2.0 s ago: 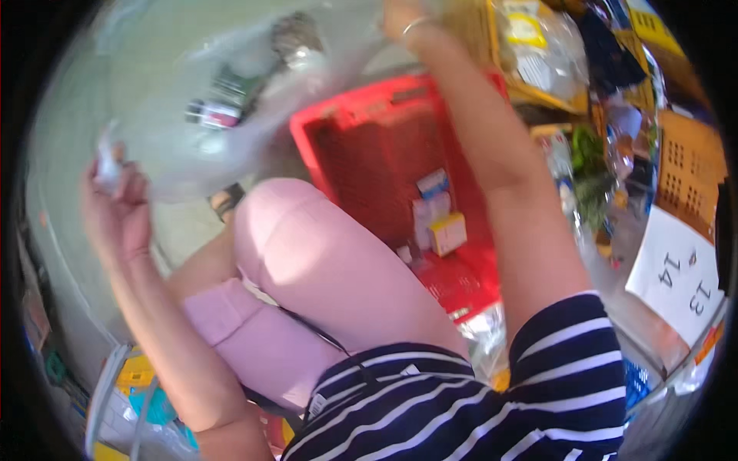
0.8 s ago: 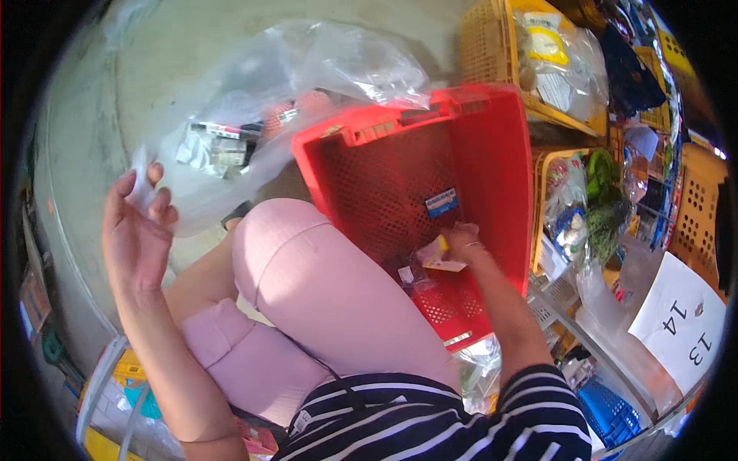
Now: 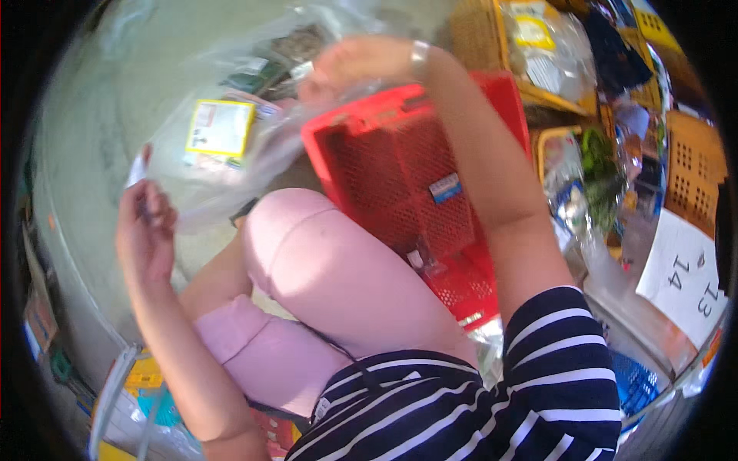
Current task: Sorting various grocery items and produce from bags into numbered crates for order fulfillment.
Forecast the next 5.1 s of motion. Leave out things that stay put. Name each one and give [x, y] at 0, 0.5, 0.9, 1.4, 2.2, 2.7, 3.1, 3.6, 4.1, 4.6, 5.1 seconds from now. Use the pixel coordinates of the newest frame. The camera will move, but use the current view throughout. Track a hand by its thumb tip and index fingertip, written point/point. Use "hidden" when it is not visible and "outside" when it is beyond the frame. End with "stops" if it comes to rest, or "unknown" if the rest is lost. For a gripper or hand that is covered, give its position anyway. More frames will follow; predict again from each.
clear plastic grocery bag: [254, 109] [290, 101] [293, 99] [266, 99] [216, 64] [243, 82] [268, 103] [271, 108] [266, 92] [268, 77] [457, 112]
red plastic crate: [415, 196] [415, 196] [415, 196] [415, 196] [449, 191] [460, 209] [493, 266] [440, 344] [373, 295] stops
clear packet of dark dried goods: [420, 259] [410, 265] [444, 212] [441, 191] [271, 93] [271, 93] [271, 93] [271, 93] [271, 93] [271, 93] hidden
small blue and white pack: [445, 188] [445, 188] [455, 192] [478, 201] [216, 58] hidden hidden hidden hidden hidden hidden
left hand: [145, 179]/[150, 153] [146, 173]/[150, 144] [155, 159]/[160, 132] [142, 160]/[157, 136] [153, 120]/[166, 105] [200, 123]/[215, 115] [218, 180]/[234, 170] [224, 180]/[240, 172] [234, 144]/[253, 139] [180, 58]/[206, 50] outside
right hand: [328, 95]/[326, 103] [410, 249]/[416, 239] [464, 198]/[467, 189] [468, 198]/[465, 181] [373, 225]/[384, 220] [397, 272]/[412, 269] [515, 375]/[513, 363] [474, 431]/[464, 411] [347, 202]/[357, 177] [386, 50]/[386, 55] [549, 130]/[541, 116]

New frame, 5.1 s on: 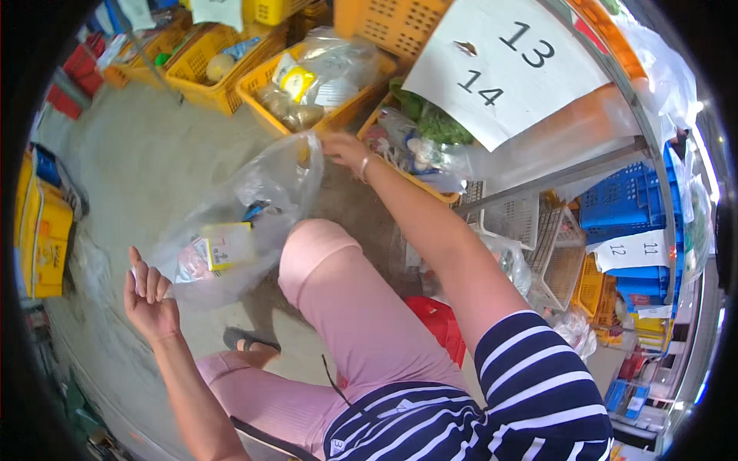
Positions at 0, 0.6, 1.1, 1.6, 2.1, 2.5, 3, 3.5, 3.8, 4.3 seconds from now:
clear plastic grocery bag: [236, 225] [265, 225] [233, 241] [235, 235] [246, 217] [245, 203] [223, 225] [253, 202] [275, 192] [255, 205]
blue tray of white mushrooms: [424, 156] [417, 161] [332, 160] [295, 194] [295, 194] [295, 194] [295, 194] [295, 194] [295, 194] hidden
clear bag of leafy greens: [445, 127] [445, 127] [445, 127] [445, 127] [427, 101] [416, 138] [242, 239] [280, 188] stops
bunch of green lettuce: [408, 98] [408, 98] [408, 98] [408, 98] [408, 98] [408, 98] [408, 98] [408, 98] [424, 100] [292, 124]
left hand: [131, 267]/[137, 244] [181, 248]/[193, 244] [179, 237]/[186, 217] [163, 231]/[179, 210] [174, 218]/[189, 198] [179, 208]/[189, 189] [163, 239]/[170, 217] [193, 222]/[199, 209] [204, 217]/[216, 209] [199, 205]/[206, 191]
right hand: [330, 148]/[326, 143] [428, 171]/[421, 181] [360, 173]/[367, 183] [336, 183]/[343, 169] [445, 122]/[458, 103] [445, 129]/[442, 128] [274, 184]/[274, 195] [332, 134]/[334, 140] [432, 101]/[458, 89] [310, 164]/[302, 163]

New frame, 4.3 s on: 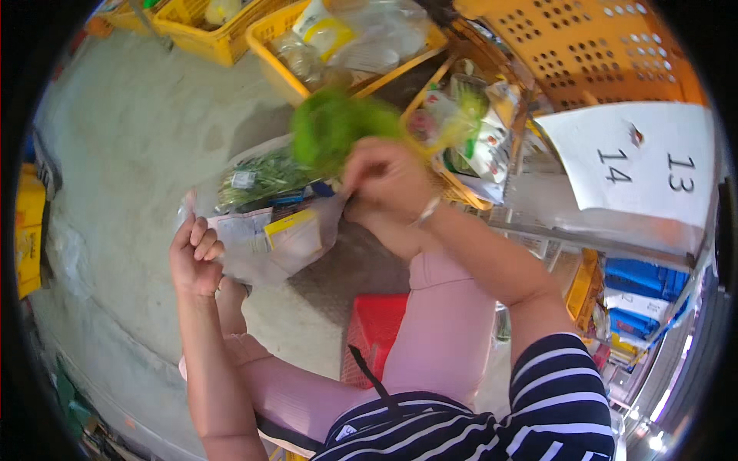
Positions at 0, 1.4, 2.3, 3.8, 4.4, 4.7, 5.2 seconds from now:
clear plastic grocery bag: [265, 213] [271, 226] [258, 187] [244, 205] [273, 177] [265, 184] [269, 185]
bunch of green lettuce: [352, 129] [228, 238] stops
small pink wrapped produce: [423, 123] [423, 123] [412, 119] [287, 208] [287, 208] [287, 208] hidden
white printed snack pouch: [490, 144] [490, 144] [490, 144] [357, 181] [255, 173] stops
clear tray of asparagus: [464, 106] [464, 106] [464, 106] [464, 106] [444, 113] [429, 86] [295, 212]
left hand: [189, 219]/[196, 195] [154, 263]/[176, 242] [169, 241]/[192, 215] [172, 240]/[192, 214] [176, 235]/[191, 208] [185, 236]/[202, 212] [165, 250]/[181, 221]
right hand: [360, 180]/[348, 178] [346, 141]/[352, 140] [408, 126]/[412, 112] [406, 155]/[392, 125] [443, 119]/[468, 119] [442, 88]/[433, 89] [319, 100]/[326, 77]

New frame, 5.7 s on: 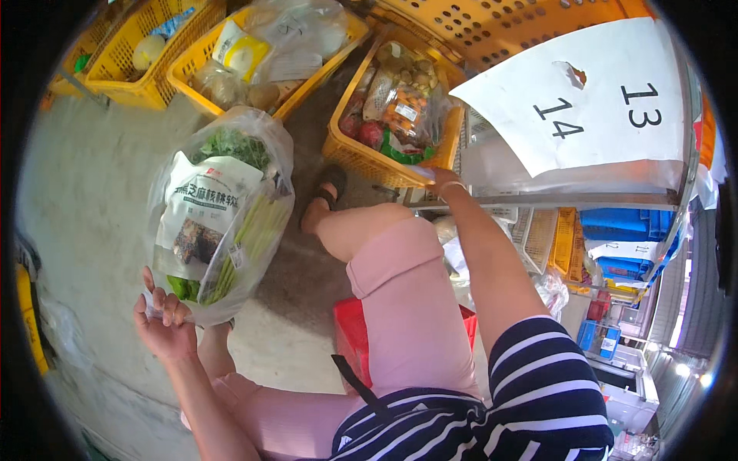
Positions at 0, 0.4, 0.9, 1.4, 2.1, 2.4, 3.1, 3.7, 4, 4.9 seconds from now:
clear plastic grocery bag: [225, 213] [215, 226] [221, 209] [175, 241] [110, 351] [107, 390] [133, 345] [117, 337] [128, 323] [132, 315]
white paper order slip: [420, 173] [282, 116] [172, 276] stops
clear box of small orange fruit: [404, 109] [404, 109] [400, 114] [329, 96] [155, 249] stops
left hand: [143, 291]/[149, 263] [146, 293]/[152, 267] [142, 296]/[145, 271] [143, 290]/[147, 267] [153, 313]/[153, 284] [212, 272]/[215, 249] [231, 261]/[232, 258] [198, 244]/[203, 239] [206, 243]/[210, 238] [186, 243]/[191, 240]
right hand: [427, 178]/[439, 164] [325, 147]/[322, 103] [429, 108]/[440, 122] [381, 104]/[371, 94] [216, 187]/[222, 196] [224, 264]/[212, 248] [256, 273]/[245, 250] [214, 230]/[202, 226] [222, 229]/[212, 227] [243, 248]/[227, 238]

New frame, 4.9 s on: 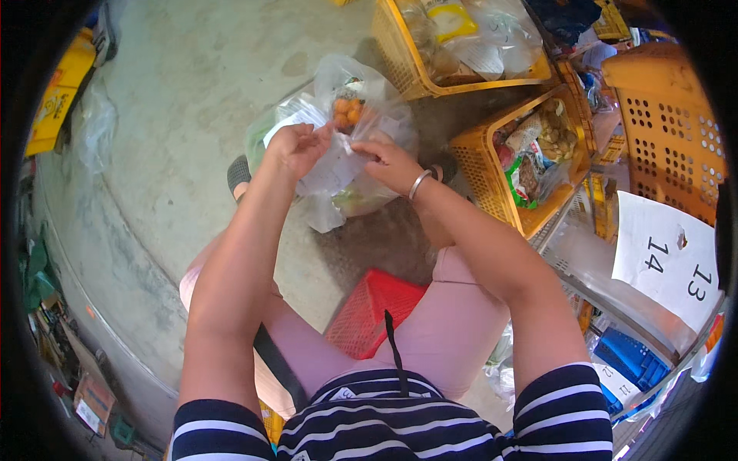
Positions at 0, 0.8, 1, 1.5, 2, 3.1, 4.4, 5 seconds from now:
clear plastic grocery bag: [334, 141] [343, 115] [298, 91] [227, 123] [331, 460] stops
clear plastic bag with black marking: hidden hidden hidden hidden hidden [452, 450] [464, 418] [453, 416]
left hand: [309, 124]/[313, 125] [276, 134]/[283, 116] [243, 102]/[250, 85] [276, 124]/[266, 103] [353, 329]/[359, 317] [367, 441]/[364, 429] [440, 420]/[435, 418] [437, 417]/[434, 417]
right hand: [363, 167]/[353, 149] [326, 173]/[335, 162] [344, 128]/[345, 95] unknown

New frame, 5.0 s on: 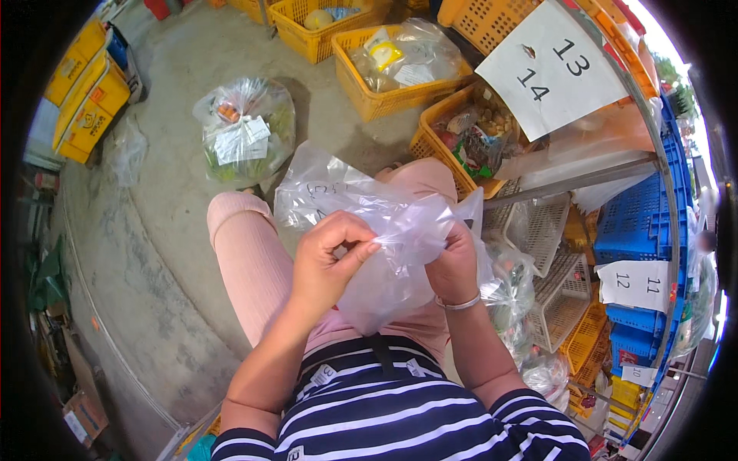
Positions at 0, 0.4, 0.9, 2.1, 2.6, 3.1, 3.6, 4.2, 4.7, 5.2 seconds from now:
clear plastic bag with black marking: [386, 230] [385, 219] [434, 190] [416, 219] [364, 196] [420, 201] [397, 191] [407, 199] [421, 210] [380, 179]
left hand: [376, 248]/[370, 242] [318, 226]/[316, 229] [294, 204]/[292, 206] [393, 260]/[387, 253] [134, 206]/[140, 194] [310, 191]/[306, 185] [183, 116]/[211, 88] [415, 255]/[436, 221] [429, 217]/[430, 205] [188, 146]/[207, 135]
right hand: [417, 240]/[409, 229] [478, 206]/[484, 210] [567, 235]/[563, 230] [383, 272]/[409, 267] [513, 193]/[527, 209] [503, 211]/[518, 195] [518, 194]/[497, 193] [475, 196]/[450, 191] [433, 216]/[444, 218] [546, 201]/[549, 199]

